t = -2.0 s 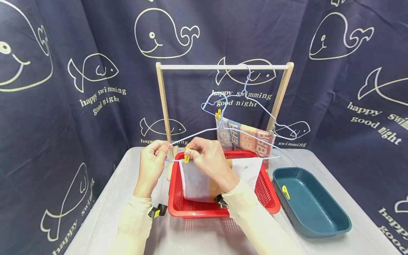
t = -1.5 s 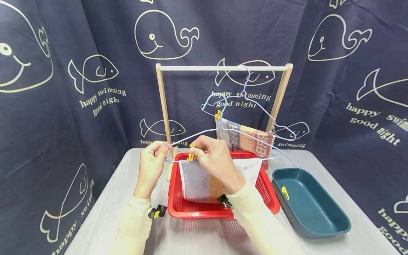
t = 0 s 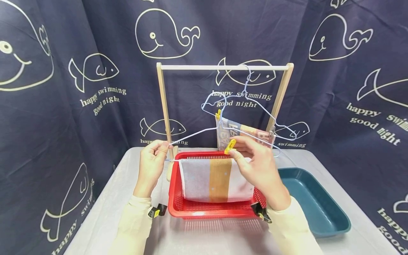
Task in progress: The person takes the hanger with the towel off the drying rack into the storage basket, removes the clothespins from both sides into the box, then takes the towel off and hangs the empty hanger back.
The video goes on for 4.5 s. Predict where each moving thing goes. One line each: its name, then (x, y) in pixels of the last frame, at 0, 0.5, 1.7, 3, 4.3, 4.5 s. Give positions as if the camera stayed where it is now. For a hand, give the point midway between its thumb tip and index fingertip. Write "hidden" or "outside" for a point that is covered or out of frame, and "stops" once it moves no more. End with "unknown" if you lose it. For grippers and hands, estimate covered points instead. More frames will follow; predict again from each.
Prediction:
yellow clothespin: (230, 146) (267, 139) (305, 155) (300, 172) (295, 197) (295, 197)
right hand: (233, 147) (273, 138) (307, 157) (303, 172) (306, 172) (308, 171)

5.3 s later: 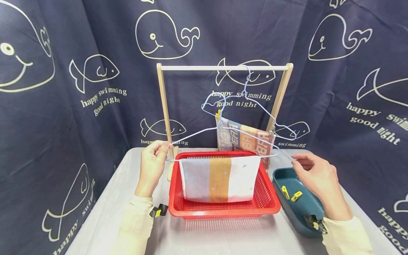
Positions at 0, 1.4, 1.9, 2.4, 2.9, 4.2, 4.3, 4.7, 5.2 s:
right hand: (298, 160) (260, 166) (253, 168) (252, 168) (253, 171) (252, 180) (252, 181) (255, 188) (259, 191)

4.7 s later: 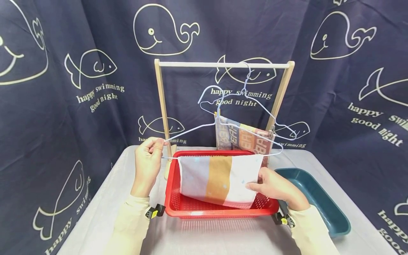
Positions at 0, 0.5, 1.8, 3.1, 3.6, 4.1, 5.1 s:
right hand: (254, 188) (258, 192) (250, 169) (247, 176) (247, 179) (248, 186) (251, 168)

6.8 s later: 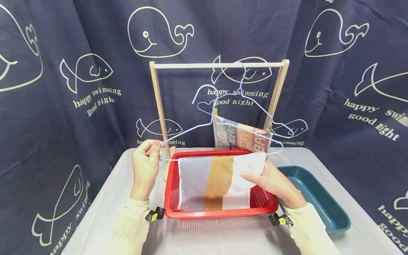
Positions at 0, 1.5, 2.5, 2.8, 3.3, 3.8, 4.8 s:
white towel with orange and grey-blue stripes: (219, 182) (220, 179) (220, 180) (220, 179) (221, 178) (221, 175) (216, 195)
right hand: (246, 173) (246, 170) (251, 162) (249, 164) (248, 169) (247, 173) (252, 170)

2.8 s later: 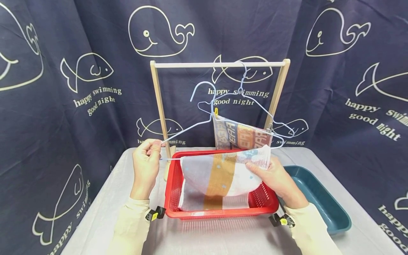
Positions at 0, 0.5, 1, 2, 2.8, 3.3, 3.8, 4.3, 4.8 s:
white towel with orange and grey-blue stripes: (221, 179) (221, 178) (221, 175) (216, 195) stops
light blue wire hanger: (212, 120) (212, 120) (212, 119) (211, 119) (215, 122) (218, 125) (220, 126) (225, 130) (225, 131)
left hand: (166, 143) (165, 143) (165, 143) (165, 143) (167, 144) (170, 145) (173, 146) (176, 147) (177, 148)
right hand: (250, 164) (248, 168) (248, 173) (252, 170) (296, 145) (295, 143) (283, 144) (276, 147) (277, 148)

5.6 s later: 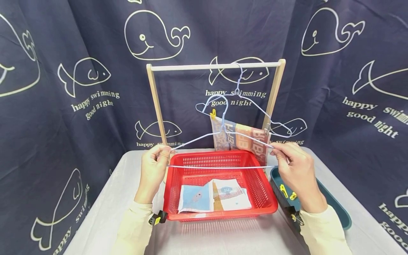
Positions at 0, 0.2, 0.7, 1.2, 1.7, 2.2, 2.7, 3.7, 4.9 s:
light blue wire hanger: (223, 132) (224, 132) (229, 128) (237, 122) (238, 120) (235, 122) (232, 124) (235, 114) (197, 80)
left hand: (175, 150) (175, 150) (168, 145) (149, 123) (156, 121) (164, 124) (168, 130) stops
right hand: (277, 148) (277, 148) (284, 146) (288, 144) (289, 143) (287, 144) (284, 147) (285, 140) (241, 101)

